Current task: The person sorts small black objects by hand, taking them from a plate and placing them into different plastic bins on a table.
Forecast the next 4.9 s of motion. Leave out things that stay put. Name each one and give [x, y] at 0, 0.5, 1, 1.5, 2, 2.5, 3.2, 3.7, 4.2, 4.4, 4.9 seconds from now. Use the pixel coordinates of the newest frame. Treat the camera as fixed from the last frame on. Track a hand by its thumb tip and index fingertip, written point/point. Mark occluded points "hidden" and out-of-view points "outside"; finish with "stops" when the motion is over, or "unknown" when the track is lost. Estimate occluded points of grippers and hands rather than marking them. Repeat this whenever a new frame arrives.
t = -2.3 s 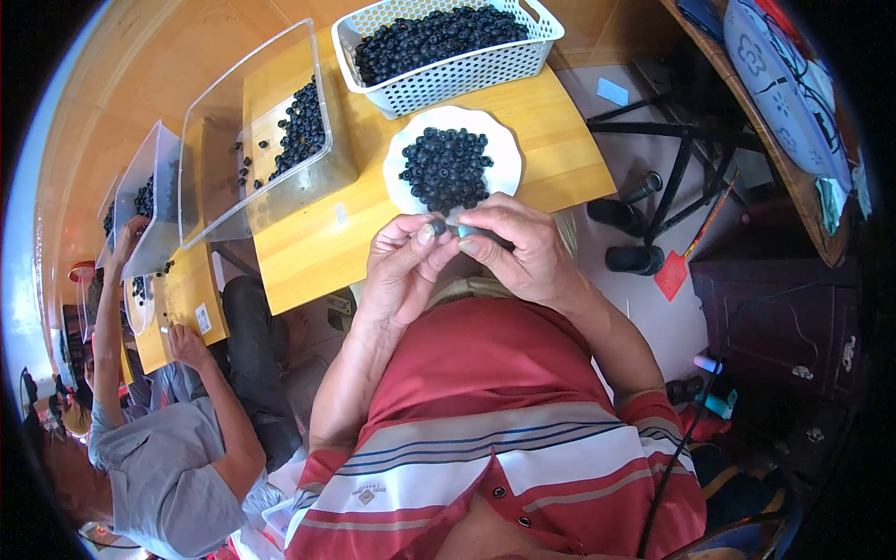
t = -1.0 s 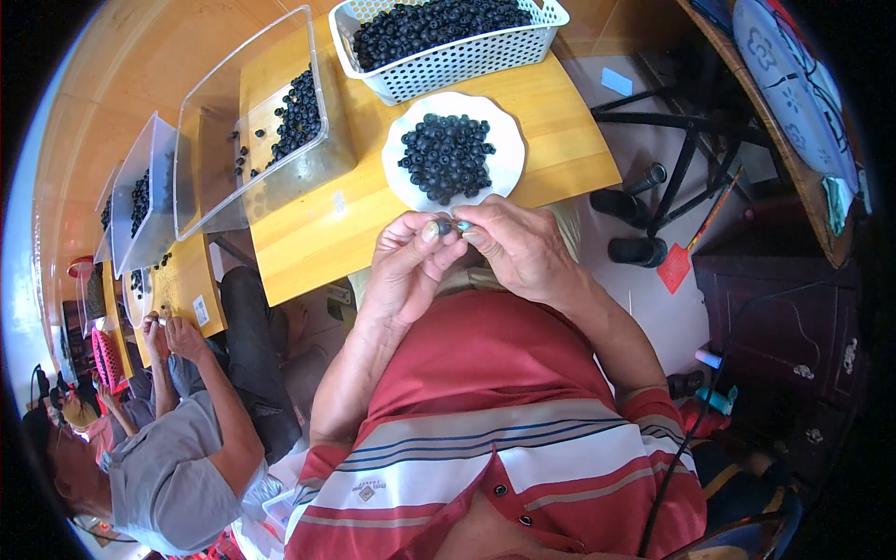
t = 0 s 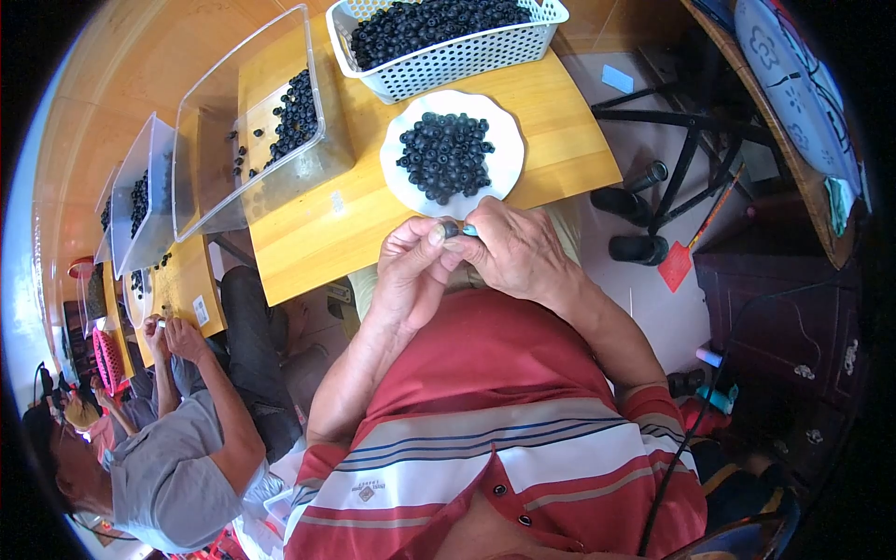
small knife with teal and black handle: [470, 230] [471, 232] [500, 201] [539, 214] [557, 228] [560, 227] [518, 200] [500, 201] [485, 214] [482, 214] [482, 221]
small black bead: hidden hidden hidden hidden hidden hidden [451, 172] [447, 187] [455, 200] [456, 205] [456, 211]
left hand: [431, 235]/[440, 226] [432, 236]/[439, 227] [441, 242]/[445, 232] [399, 65]/[396, 59] [484, 144]/[486, 130] [486, 156]/[494, 146] [436, 176]/[442, 160] [432, 192]/[438, 175] [435, 202]/[443, 189] [439, 207]/[447, 194] [438, 214]/[445, 204]
right hand: [451, 245]/[479, 232] [451, 248]/[479, 236] [480, 207]/[484, 217] [520, 216]/[532, 233] [538, 226]/[545, 238] [541, 224]/[548, 237] [524, 203]/[504, 197] [500, 205]/[491, 183] [472, 227]/[484, 204] stops

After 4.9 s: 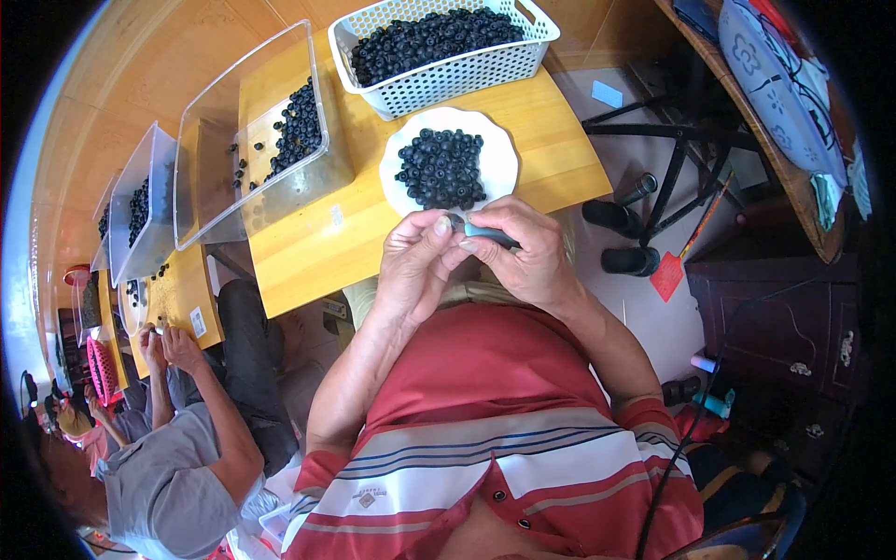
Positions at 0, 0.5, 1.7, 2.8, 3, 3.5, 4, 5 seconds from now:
small knife with teal and black handle: [479, 231] [475, 235] [469, 236] [473, 229] [490, 220] [472, 243] [490, 224] [471, 250]
small black bead: [454, 223] [448, 225] [442, 227] [443, 235] [442, 235] [446, 235] [444, 242] [457, 243]
left hand: [436, 225]/[443, 215] [432, 226]/[439, 219] [425, 229]/[436, 221] [426, 236]/[437, 230] [427, 237]/[437, 230] [427, 236]/[437, 231] [431, 241]/[440, 240] [439, 246]/[451, 242]
right hand: [468, 243]/[477, 220] [464, 248]/[471, 224] [461, 247]/[467, 225] [466, 239]/[471, 219] [480, 229]/[484, 207] [466, 252]/[468, 230] [482, 234]/[483, 213] [463, 260]/[487, 253]

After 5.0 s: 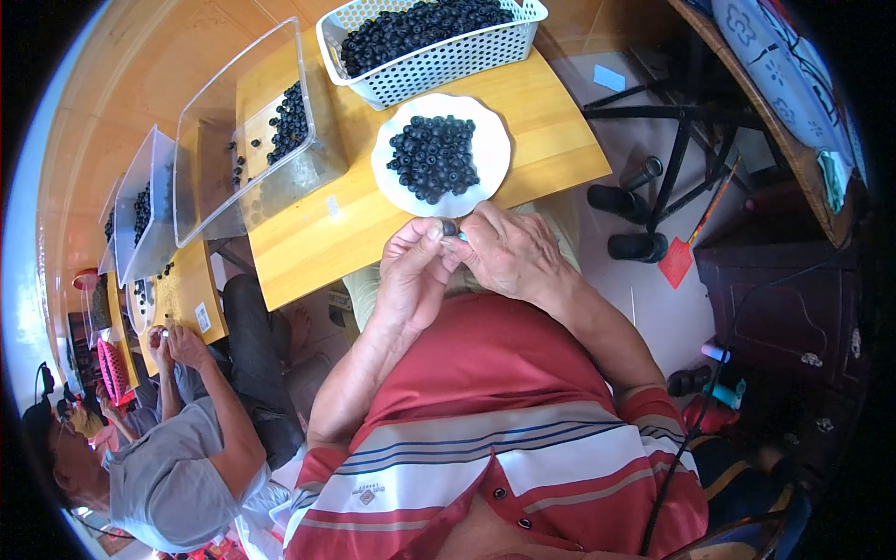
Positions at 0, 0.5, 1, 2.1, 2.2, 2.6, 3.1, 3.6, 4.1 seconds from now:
small knife with teal and black handle: [463, 235] [466, 224] [468, 223] [545, 220] [552, 222] [544, 226] [541, 225] [533, 216] [495, 199]
small black bead: hidden hidden hidden hidden hidden hidden hidden [458, 175] [442, 189]
left hand: [430, 231]/[441, 227] [432, 227]/[443, 225] [429, 222]/[440, 220] [430, 86]/[426, 74] [464, 145]/[467, 133] [467, 189]/[479, 172] [468, 183]/[478, 174] [451, 180]/[455, 169] [431, 191]/[435, 179]
right hand: [455, 245]/[480, 237] [450, 241]/[479, 229] [452, 238]/[476, 228] [528, 218]/[534, 212] [533, 221]/[541, 220] [525, 222]/[536, 226] [523, 223]/[533, 226] [515, 215]/[518, 211] [490, 207]/[484, 186]

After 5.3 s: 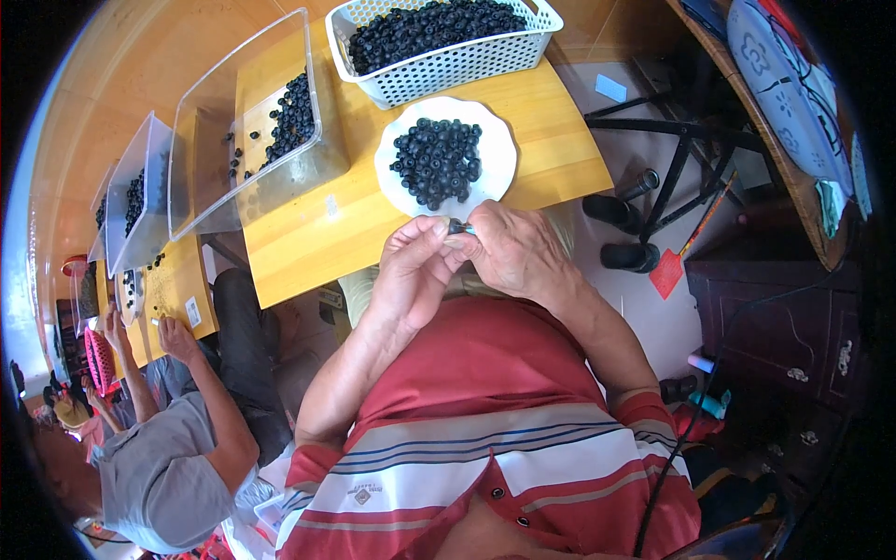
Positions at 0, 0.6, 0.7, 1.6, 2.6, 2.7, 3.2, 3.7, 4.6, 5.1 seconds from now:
small knife with teal and black handle: [468, 227] [465, 231] [464, 232] [484, 232] [494, 229] [493, 229] [495, 226] [499, 229] [513, 237] [512, 239]
small black bead: [454, 227] [450, 230] [449, 231] [451, 236] [460, 232] [461, 231] [459, 226] [463, 235] [474, 239] [474, 241]
left hand: [435, 227]/[444, 225] [429, 229]/[440, 229] [428, 230]/[439, 229] [434, 236]/[445, 234] [443, 236]/[448, 225] [443, 236]/[449, 225] [440, 228]/[444, 219] [442, 229]/[451, 227] [455, 239]/[457, 233] unknown
right hand: [454, 242]/[481, 233] [446, 251]/[478, 238] [446, 251]/[478, 238] [457, 240]/[466, 233] [471, 216]/[468, 224] [471, 216]/[468, 224] [473, 219]/[463, 218] [460, 254]/[460, 221] [467, 255]/[467, 226] [466, 259]/[464, 229]

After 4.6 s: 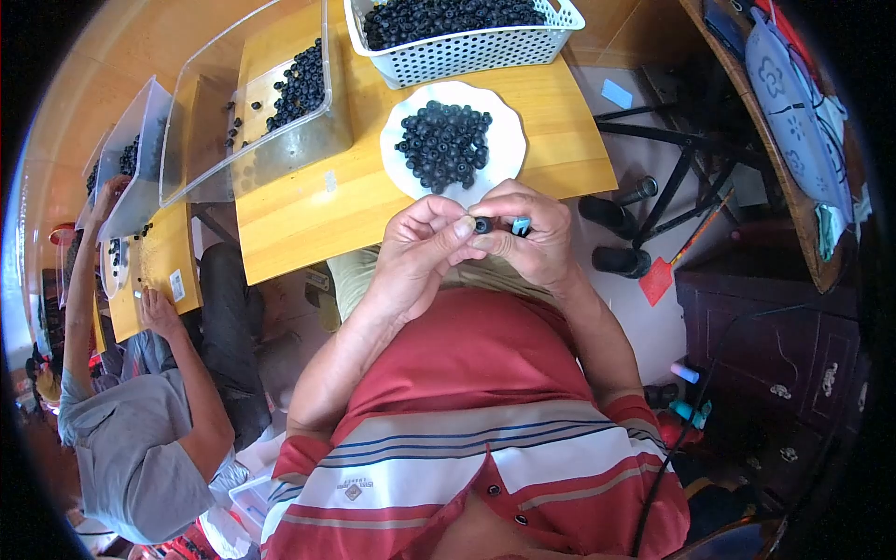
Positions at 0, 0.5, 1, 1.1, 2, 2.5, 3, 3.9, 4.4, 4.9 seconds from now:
small knife with teal and black handle: [521, 227] [520, 228] [513, 226] [510, 224] [519, 80] [499, 165] [504, 168] [502, 188] [491, 194] [497, 207]
right hand: [472, 242]/[475, 211] [471, 245]/[472, 214] [463, 246]/[464, 210] [463, 245]/[462, 209] [494, 85]/[501, 72] [492, 177]/[486, 157] [490, 175]/[492, 165] [467, 193]/[467, 187] [479, 197]/[466, 185] [472, 211]/[464, 184]

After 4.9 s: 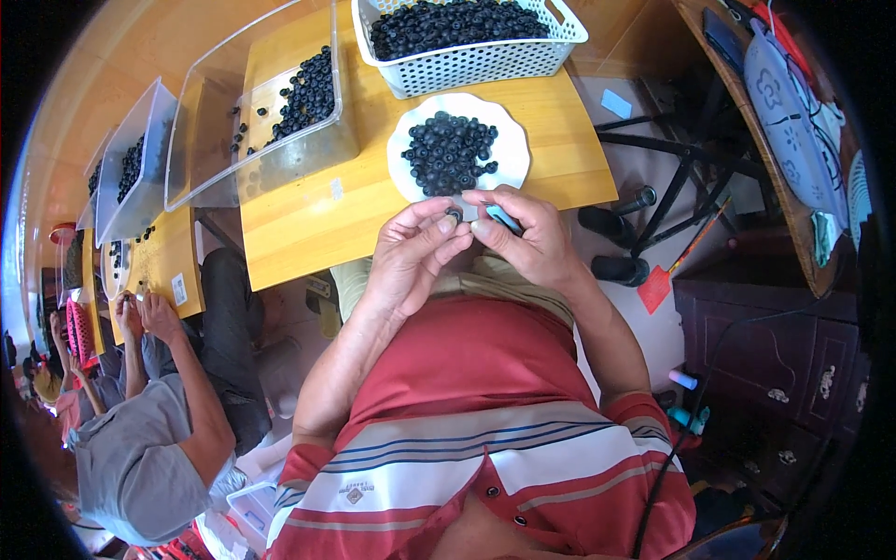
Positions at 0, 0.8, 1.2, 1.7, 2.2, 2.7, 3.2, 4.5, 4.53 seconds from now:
small knife with teal and black handle: [501, 217] [499, 241] [500, 244] [513, 223] [486, 233] [482, 238] [498, 223] stops
small black bead: [455, 216] [471, 239] [472, 241] [469, 233] [451, 225] [452, 228] [449, 237] [460, 248] [460, 248]
left hand: [440, 222]/[444, 202] [454, 240]/[460, 217] [457, 242]/[461, 222] [451, 240]/[459, 222] [436, 232]/[441, 214] [436, 234]/[441, 220] [436, 240]/[440, 232] [444, 245]/[451, 237] [444, 244]/[451, 236]
right hand: [478, 222]/[470, 194] [467, 256]/[470, 228] [469, 256]/[465, 226] [480, 235]/[476, 212] [482, 243]/[476, 214] [476, 252]/[478, 226] [492, 234]/[488, 210] stops

